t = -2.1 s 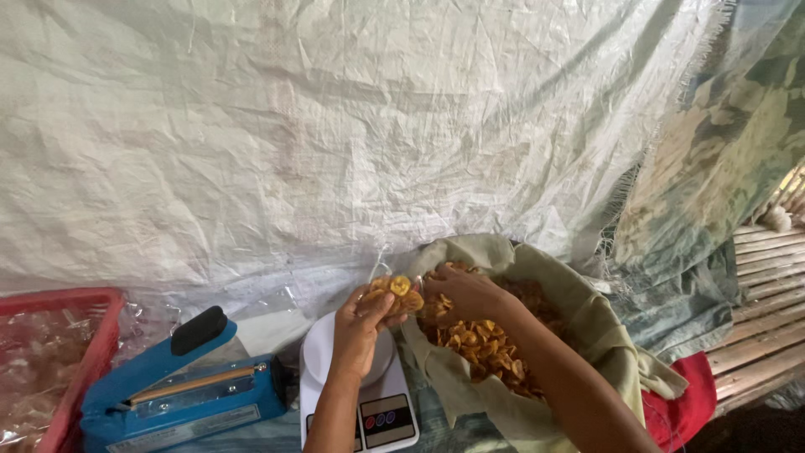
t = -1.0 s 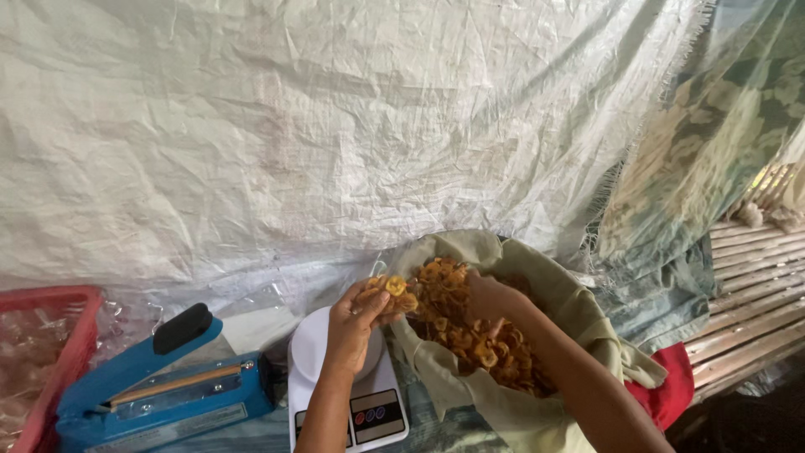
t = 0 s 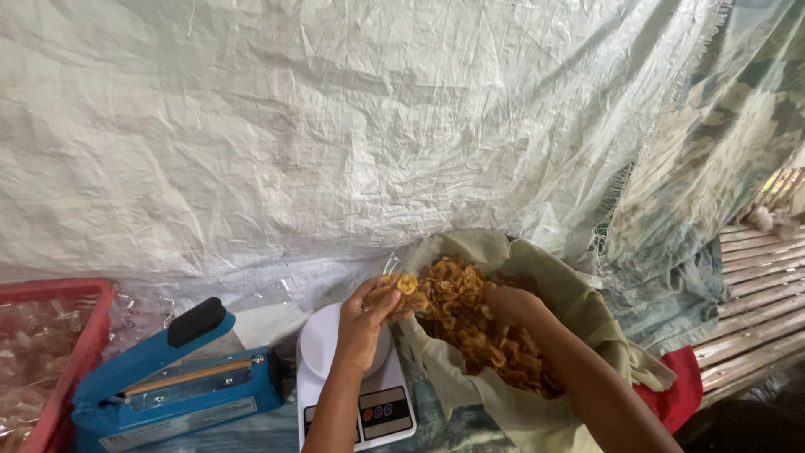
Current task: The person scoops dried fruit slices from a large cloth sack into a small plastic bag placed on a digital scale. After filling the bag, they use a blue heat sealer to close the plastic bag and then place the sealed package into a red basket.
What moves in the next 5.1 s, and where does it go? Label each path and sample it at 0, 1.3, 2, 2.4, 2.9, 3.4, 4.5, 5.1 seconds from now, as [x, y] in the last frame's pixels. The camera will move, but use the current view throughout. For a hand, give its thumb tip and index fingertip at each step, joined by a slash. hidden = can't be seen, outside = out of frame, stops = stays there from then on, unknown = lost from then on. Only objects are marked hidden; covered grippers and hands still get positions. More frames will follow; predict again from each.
small clear plastic bag of dried fruit slices: [402, 292] [412, 296] [417, 296] [416, 295] [415, 293] [423, 295] stops
left hand: [397, 291]/[396, 281] [404, 297]/[401, 282] [413, 307]/[408, 278] [405, 304]/[403, 285] stops
right hand: [490, 329]/[487, 314] [438, 216]/[434, 208] [423, 267]/[418, 264] [505, 279]/[503, 281] [485, 265]/[485, 268] [434, 269]/[428, 271] [500, 281]/[497, 282] [429, 270]/[429, 268]

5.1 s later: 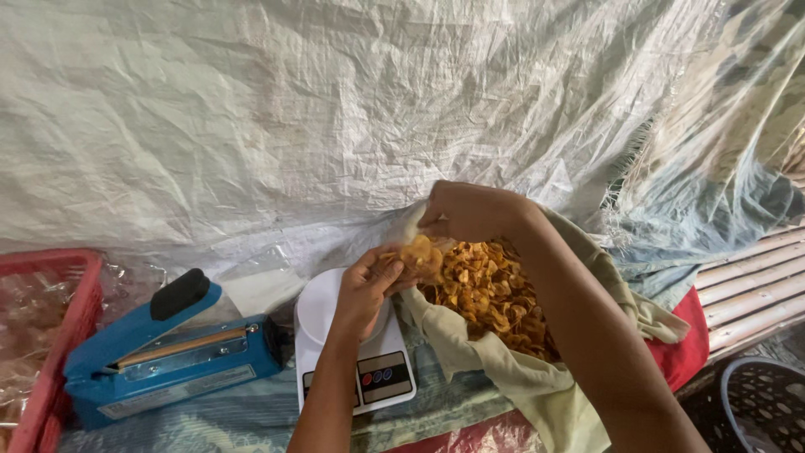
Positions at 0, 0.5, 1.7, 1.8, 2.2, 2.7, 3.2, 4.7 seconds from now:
left hand: [399, 264]/[401, 246] [403, 269]/[403, 250] [399, 265]/[399, 248] [399, 265]/[398, 247] [409, 276]/[406, 257] [417, 281]/[409, 248] [404, 265]/[402, 250] [404, 267]/[403, 248]
right hand: [425, 232]/[426, 230] [455, 204]/[457, 206] [489, 286]/[494, 288] [496, 277]/[503, 281] [459, 205]/[461, 197] [428, 226]/[413, 211] [458, 282]/[467, 273] [484, 283]/[472, 260]

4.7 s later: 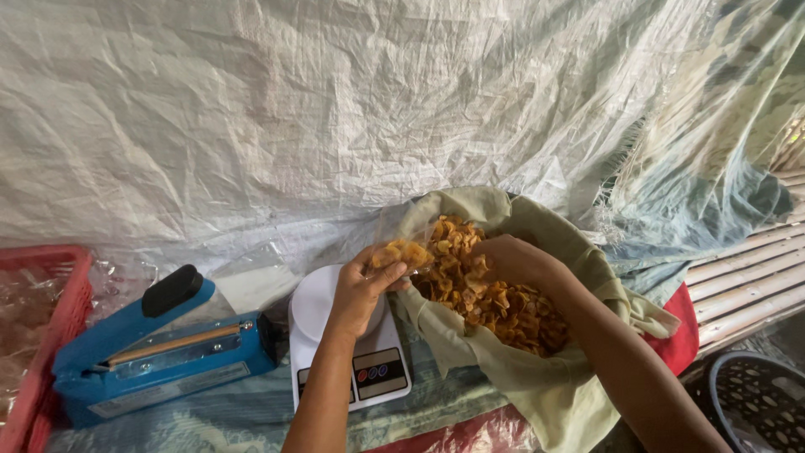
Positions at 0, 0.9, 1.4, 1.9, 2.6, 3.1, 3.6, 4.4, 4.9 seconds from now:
right hand: [479, 281]/[467, 258] [419, 220]/[414, 218] [472, 245]/[474, 242] [495, 270]/[484, 249] [485, 224]/[485, 220] [402, 222]/[404, 216] [458, 206]/[458, 203] [484, 306]/[492, 290] [487, 227]/[486, 223]

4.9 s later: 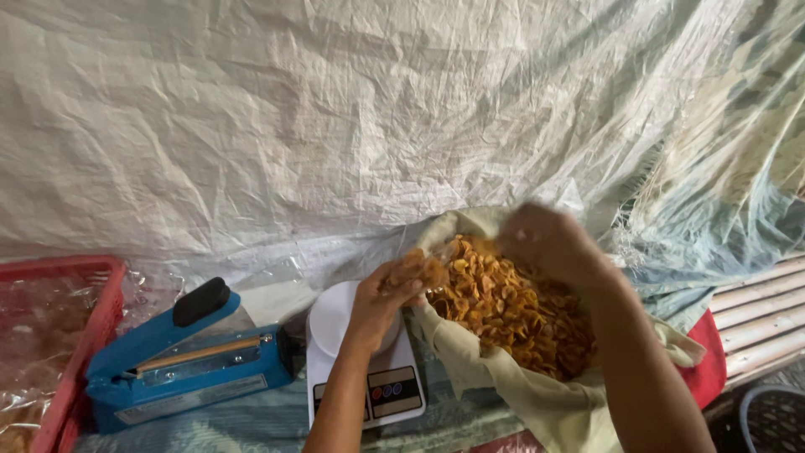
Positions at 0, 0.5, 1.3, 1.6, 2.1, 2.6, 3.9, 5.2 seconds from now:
small clear plastic bag of dried fruit slices: [421, 268] [420, 265] [418, 265] [423, 264] [421, 269] [422, 272] [413, 266] [357, 308]
left hand: [418, 282]/[415, 260] [417, 279]/[411, 262] [413, 275]/[415, 264] [417, 277]/[416, 264] [414, 279]/[413, 261] [418, 280]/[417, 268] [408, 280]/[403, 258] [303, 263]/[299, 249]
right hand: [501, 243]/[500, 239] [445, 248]/[448, 248] [510, 298]/[519, 285] [512, 284]/[516, 273] [523, 305]/[523, 301] [516, 305]/[515, 300] [416, 240]/[421, 231] [363, 311]/[362, 313]

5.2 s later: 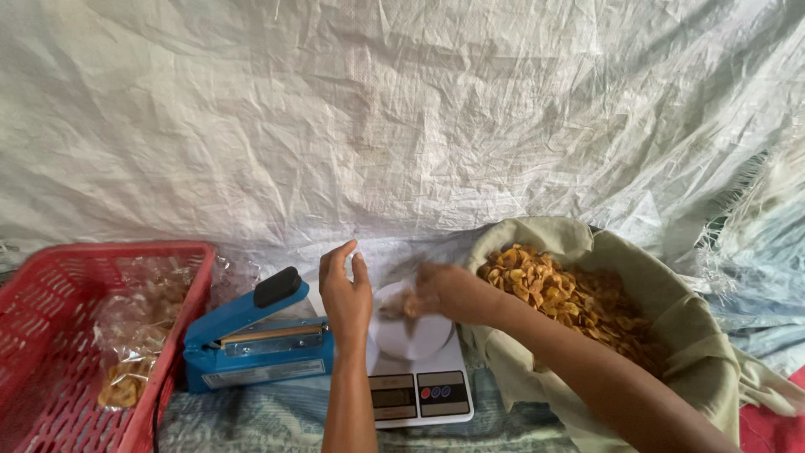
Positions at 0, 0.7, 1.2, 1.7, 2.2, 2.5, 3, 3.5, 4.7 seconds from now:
small clear plastic bag of dried fruit slices: [402, 303] [403, 322] [403, 322] [403, 322] [440, 278] [429, 276] [454, 281] [425, 286] [402, 277]
left hand: [358, 256]/[355, 243] [361, 258]/[360, 244] [364, 258]/[365, 246] [366, 258]/[366, 245] [422, 316]/[421, 250] [430, 281]/[423, 248] [426, 274]/[427, 256] [405, 267]/[398, 266] [381, 257]/[374, 252]
right hand: [408, 307]/[408, 309] [437, 330]/[447, 323] [440, 269]/[452, 274] [432, 351]/[425, 298] [432, 236]/[422, 234] [459, 214]/[447, 201] [445, 269]/[455, 262] [447, 259]/[446, 249] [421, 249]/[417, 238]

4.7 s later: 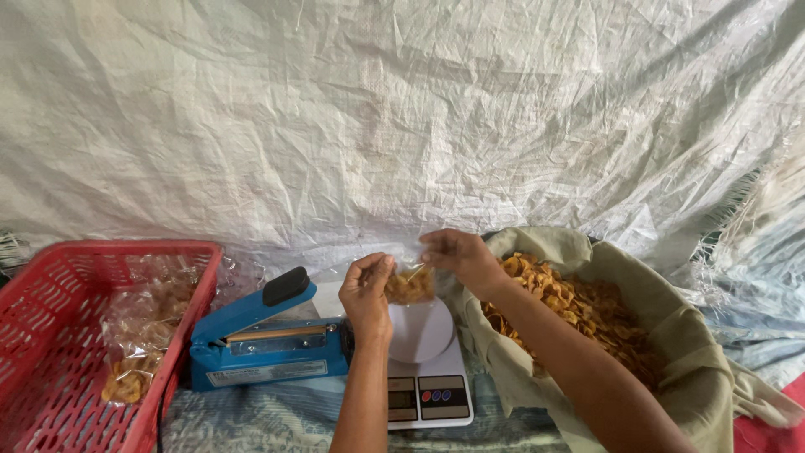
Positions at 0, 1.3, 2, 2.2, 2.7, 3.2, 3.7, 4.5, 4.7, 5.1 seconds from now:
small clear plastic bag of dried fruit slices: [409, 281] [409, 281] [411, 279] [412, 280] [412, 281] [420, 281] [424, 300] [414, 307] [416, 309] [397, 309]
left hand: [389, 260]/[382, 255] [388, 259]/[379, 248] [387, 255]/[392, 252] [387, 256]/[392, 253] [386, 258]/[386, 260] [391, 257]/[392, 257] [410, 260]/[411, 261] [415, 283]/[403, 259] [400, 294]/[396, 269] [382, 319]/[354, 288]
right hand: [428, 254]/[424, 243] [421, 262]/[412, 263] [429, 250]/[423, 239] [427, 248]/[419, 248] [428, 250]/[421, 251] [446, 261]/[424, 241] [423, 260]/[400, 301] [412, 264]/[397, 262] [411, 269]/[396, 266] [398, 284]/[392, 274]

